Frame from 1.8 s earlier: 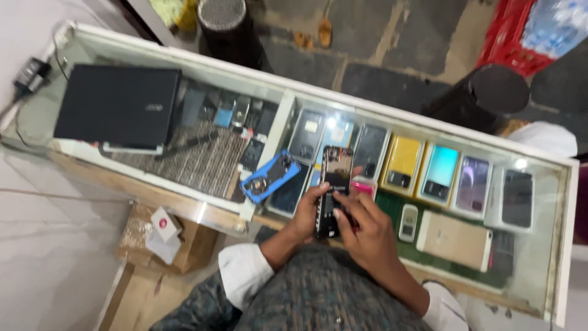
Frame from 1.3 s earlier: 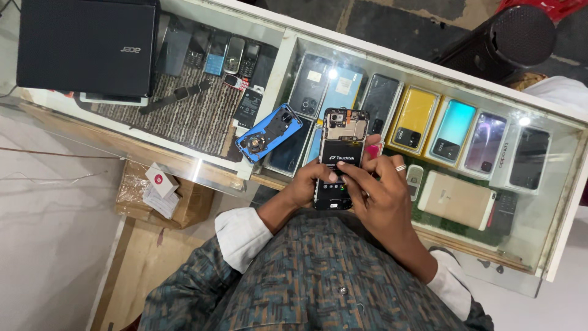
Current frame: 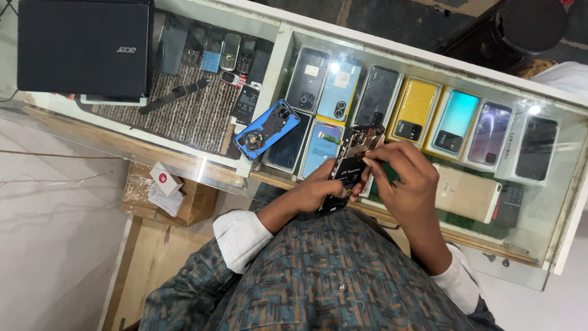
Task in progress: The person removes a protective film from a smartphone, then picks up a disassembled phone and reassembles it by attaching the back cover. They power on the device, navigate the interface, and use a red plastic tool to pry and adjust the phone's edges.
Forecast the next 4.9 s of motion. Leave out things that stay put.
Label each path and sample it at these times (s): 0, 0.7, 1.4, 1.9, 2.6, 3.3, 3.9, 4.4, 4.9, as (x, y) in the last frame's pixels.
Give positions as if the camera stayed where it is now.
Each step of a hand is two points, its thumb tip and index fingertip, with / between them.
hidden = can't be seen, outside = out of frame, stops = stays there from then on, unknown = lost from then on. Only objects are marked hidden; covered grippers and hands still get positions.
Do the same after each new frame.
black smartphone with open back: (350, 169) (351, 171) (343, 160) (340, 142) (313, 157) (321, 173) (307, 196) (272, 183) (226, 173)
black phone battery: (349, 173) (351, 173) (344, 164) (349, 166) (386, 172) stops
left hand: (342, 193)/(364, 180) (344, 193)/(364, 182) (346, 176)/(357, 162) (356, 155)/(332, 125) (297, 137)/(338, 131) (319, 171)/(329, 171) (297, 180)/(299, 179) (256, 171)/(256, 169) (203, 161)/(210, 157)
right hand: (369, 159)/(373, 152) (368, 161)/(376, 152) (370, 154)/(376, 143) (375, 141)/(342, 142) (381, 157)/(391, 145) (374, 174)/(381, 159) (331, 200)/(331, 182) (317, 200)/(333, 167) (270, 156)/(306, 121)

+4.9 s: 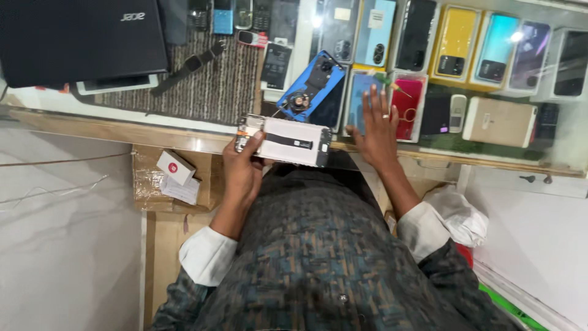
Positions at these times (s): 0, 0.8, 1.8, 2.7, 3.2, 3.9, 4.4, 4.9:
black smartphone with open back: (285, 141) (308, 164) outside outside outside outside outside outside
left hand: (259, 132)/(262, 127) (293, 148)/(296, 141) outside outside outside outside outside outside
right hand: (332, 112)/(367, 67) (339, 126)/(344, 120) outside outside outside outside outside outside

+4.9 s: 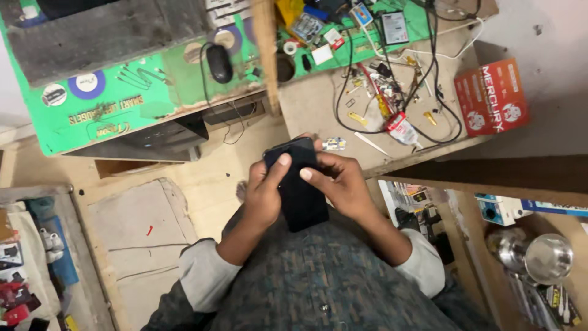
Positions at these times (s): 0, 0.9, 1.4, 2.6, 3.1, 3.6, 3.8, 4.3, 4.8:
black smartphone with open back: (297, 184) (305, 201) (274, 184) (90, 103) (144, 162) (294, 217) (336, 230) (357, 235) (344, 239)
red plastic pry tool: (370, 83) (380, 80) (387, 78) (354, 140) (389, 138) (520, 13) outside outside outside
left hand: (287, 157)/(308, 143) (278, 168)/(292, 144) (243, 151)/(261, 130) (46, 63)/(65, 47) (106, 130)/(142, 112) (268, 175)/(293, 158) (311, 190)/(319, 163) (327, 201)/(330, 173) (310, 209)/(313, 176)
right hand: (308, 172)/(302, 164) (355, 57)/(363, 56) (378, 44)/(380, 38) (338, 130)/(342, 126) (386, 105)/(394, 91) outside outside outside outside

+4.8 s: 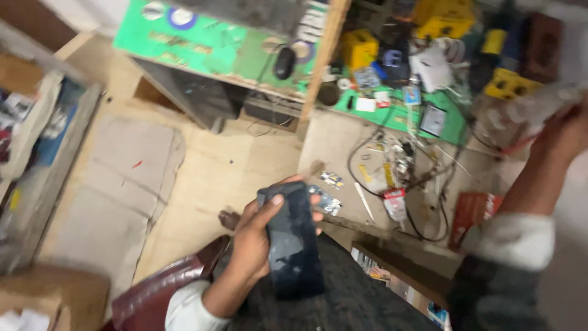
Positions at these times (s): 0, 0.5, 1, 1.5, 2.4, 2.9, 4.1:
black smartphone with open back: (290, 241) (213, 217) (38, 230) outside outside outside outside
red plastic pry tool: (526, 143) (337, 194) (190, 156) (57, 154) outside outside outside
left hand: (279, 197)/(299, 178) (185, 178)/(210, 154) outside/(15, 169) outside outside outside outside
right hand: outside/(586, 74) (343, 159)/(338, 170) (172, 122)/(175, 134) (16, 126)/(29, 142) outside outside outside

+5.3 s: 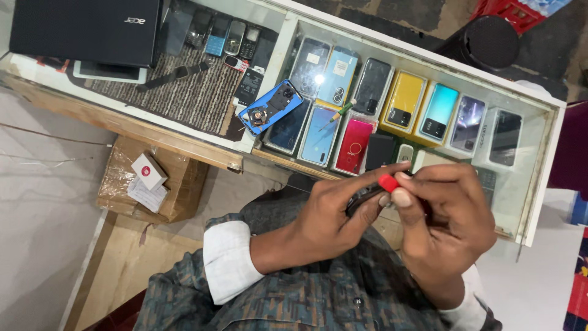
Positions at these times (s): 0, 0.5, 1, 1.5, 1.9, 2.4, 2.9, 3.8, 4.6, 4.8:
black smartphone with open back: (372, 196) (365, 197) (362, 201) (362, 204) (363, 200) (359, 200) (356, 203) (356, 212) stops
red plastic pry tool: (404, 192) (397, 191) (402, 190) (392, 183) (394, 183) (390, 178) (387, 172) (390, 192) (391, 180) (388, 184)
left hand: (384, 198)/(402, 159) (376, 195)/(392, 158) (377, 193)/(391, 162) (377, 188)/(390, 162) (379, 186)/(392, 159) (375, 181)/(384, 153) (371, 179)/(382, 156) (377, 191)/(391, 167) (373, 190)/(384, 166) (370, 188)/(380, 166)
right hand: (398, 188)/(407, 183) (395, 183)/(400, 178) (398, 180)/(402, 174) (389, 178)/(392, 175) (389, 178)/(392, 172) (385, 169)/(389, 165) (390, 165)/(394, 165) (377, 184)/(387, 177) (386, 176)/(388, 171) (386, 174)/(387, 172)

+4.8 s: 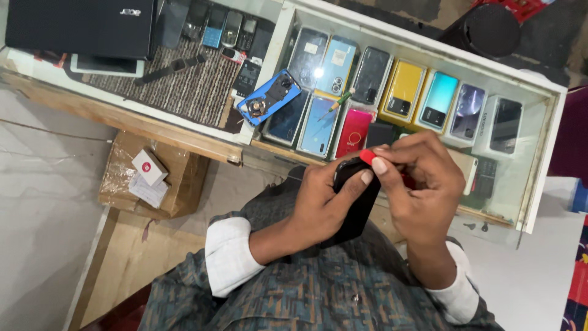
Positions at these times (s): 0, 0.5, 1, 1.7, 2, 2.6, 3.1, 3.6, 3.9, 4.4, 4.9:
black smartphone with open back: (352, 200) (352, 202) (354, 200) (357, 193) (357, 190) (355, 191) (356, 188) (357, 186) (356, 187) stops
right hand: (384, 158)/(385, 156) (384, 161)/(384, 160) (384, 162)/(384, 157) (385, 157)/(385, 156) (385, 154)/(386, 160) (378, 153)/(382, 153) (379, 150)/(382, 150) (378, 147)/(380, 149) (378, 149)/(381, 150) (374, 153)/(376, 153) (373, 155)/(374, 156)

